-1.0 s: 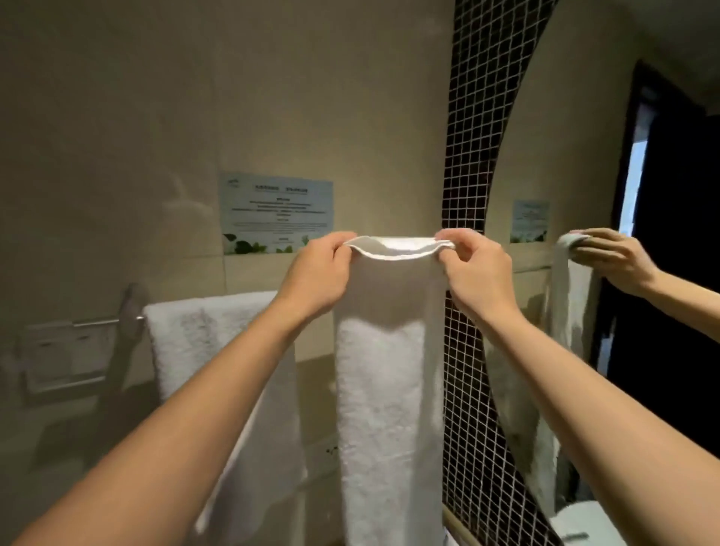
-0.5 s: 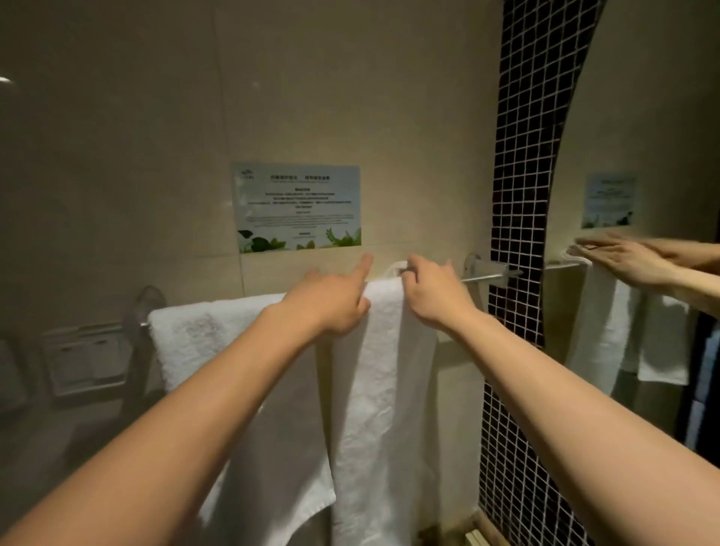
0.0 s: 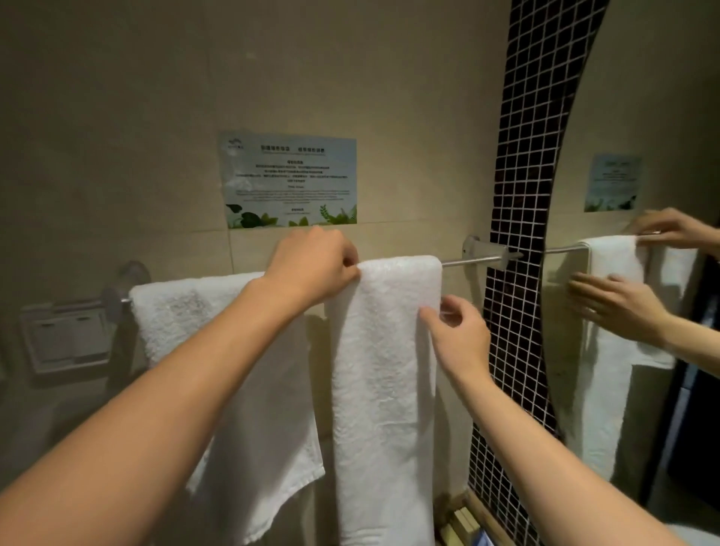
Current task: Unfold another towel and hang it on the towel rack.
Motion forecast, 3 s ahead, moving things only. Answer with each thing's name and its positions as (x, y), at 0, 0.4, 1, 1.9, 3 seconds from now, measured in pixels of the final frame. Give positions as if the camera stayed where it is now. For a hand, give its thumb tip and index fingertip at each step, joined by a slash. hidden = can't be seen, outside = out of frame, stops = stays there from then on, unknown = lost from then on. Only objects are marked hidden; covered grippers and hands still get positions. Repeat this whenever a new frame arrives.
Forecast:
white towel with embossed logo: (385, 400) (377, 372) (384, 381) (369, 380) (358, 373)
left hand: (363, 263)/(356, 263) (339, 218)/(333, 229) (355, 268)/(348, 271) (348, 265)/(342, 271) (324, 264)/(320, 270)
right hand: (422, 308)/(430, 304) (421, 257)/(423, 277) (438, 262)/(442, 268) (419, 272)/(431, 272) (408, 267)/(421, 261)

